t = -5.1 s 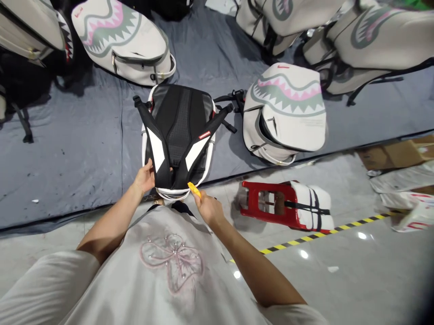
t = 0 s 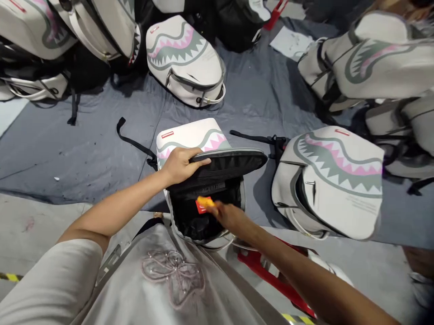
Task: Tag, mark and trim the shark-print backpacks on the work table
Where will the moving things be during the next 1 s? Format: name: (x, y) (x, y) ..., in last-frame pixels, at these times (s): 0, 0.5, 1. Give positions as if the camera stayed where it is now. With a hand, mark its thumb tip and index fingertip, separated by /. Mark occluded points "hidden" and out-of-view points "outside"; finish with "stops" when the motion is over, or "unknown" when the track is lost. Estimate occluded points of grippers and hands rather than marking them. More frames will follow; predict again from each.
white shark-print backpack: (202, 181) (184, 180) (181, 178)
orange air blow gun: (206, 204) (213, 210) (220, 216)
left hand: (212, 162)/(201, 168) (181, 151)/(173, 164) (193, 153)/(185, 164)

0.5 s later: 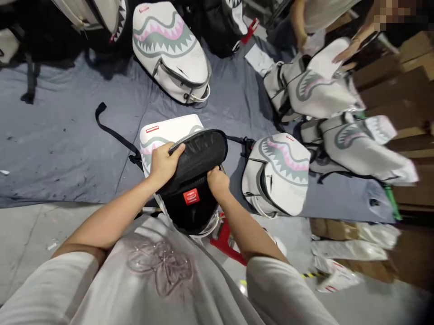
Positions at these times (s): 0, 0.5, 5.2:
white shark-print backpack: (183, 172) (182, 168) (314, 151)
white shark-print backpack: (171, 52) (171, 52) (183, 78)
left hand: (181, 143)/(172, 156) (194, 145)/(184, 155) (199, 117)/(195, 114)

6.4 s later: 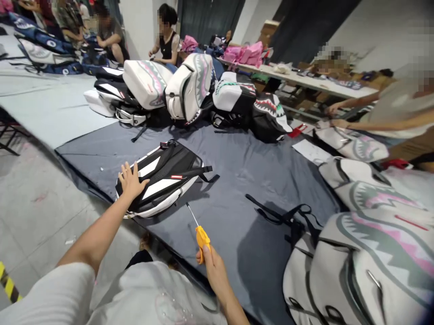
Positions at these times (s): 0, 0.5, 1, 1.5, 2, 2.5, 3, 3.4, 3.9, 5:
white shark-print backpack: (161, 179) (170, 195) (176, 190) (175, 191) (175, 189) (185, 188) (189, 188) (193, 186) (198, 184) (200, 180)
orange air blow gun: (203, 240) (195, 199) (194, 182) (185, 172) (220, 187) (236, 219) (246, 219) (239, 223) (212, 238) hidden
left hand: (146, 179)/(133, 165) (154, 203)/(152, 186) (145, 182)/(152, 191) (151, 187)/(155, 188) (176, 224)/(180, 204) (179, 199)/(183, 206) (194, 220)/(198, 207) (204, 212)/(204, 200) (182, 194)/(179, 187) (172, 180)/(176, 190)
right hand: (205, 244)/(197, 256) (196, 200)/(192, 212) (195, 178)/(199, 187) (182, 176)/(186, 185) (217, 190)/(224, 201) (238, 221)/(246, 238) (247, 221)/(250, 234) (244, 225)/(244, 238) (211, 243)/(215, 250) unknown

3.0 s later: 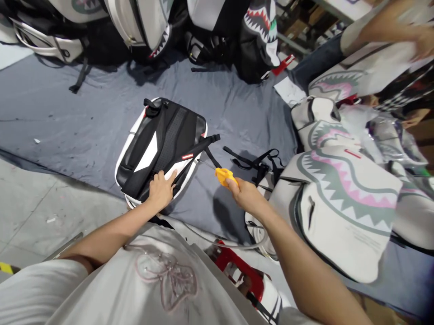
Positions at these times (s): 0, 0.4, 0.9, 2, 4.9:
white shark-print backpack: (163, 152) (168, 149) (173, 146) (174, 141) (175, 148)
orange air blow gun: (224, 177) (218, 183) (192, 197) hidden hidden
left hand: (173, 185)/(175, 171) (182, 175)/(182, 162) (155, 161)/(150, 153) (140, 145)/(147, 158) (149, 180)/(156, 165)
right hand: (226, 179)/(227, 190) (222, 184)/(222, 195) (191, 202)/(195, 206) unknown

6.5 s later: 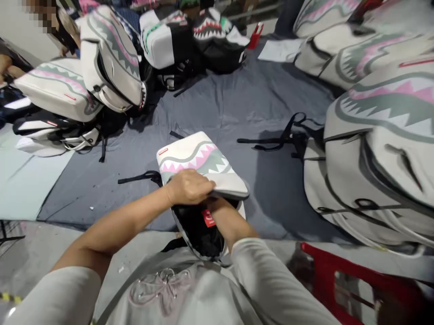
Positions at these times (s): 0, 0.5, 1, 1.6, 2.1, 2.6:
white shark-print backpack: (202, 190) (183, 192) (169, 184) (164, 184) (165, 186) (165, 178)
orange air blow gun: hidden hidden (195, 200) (231, 224) (197, 220) (207, 214)
left hand: (209, 189)/(210, 189) (199, 184)/(202, 185) (180, 176)/(179, 181) (167, 161)/(169, 167) (174, 164)/(174, 170) (180, 165)/(178, 170)

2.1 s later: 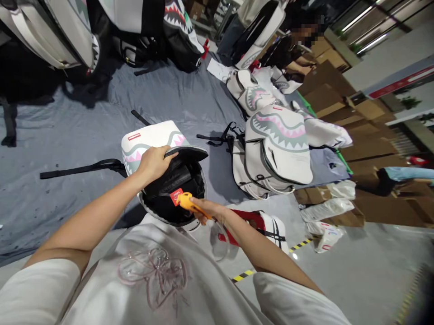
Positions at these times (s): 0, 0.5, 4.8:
left hand: (176, 151)/(170, 157) (183, 152)/(176, 156) (73, 48)/(62, 49)
right hand: (187, 194)/(191, 210) (196, 193)/(185, 197) unknown

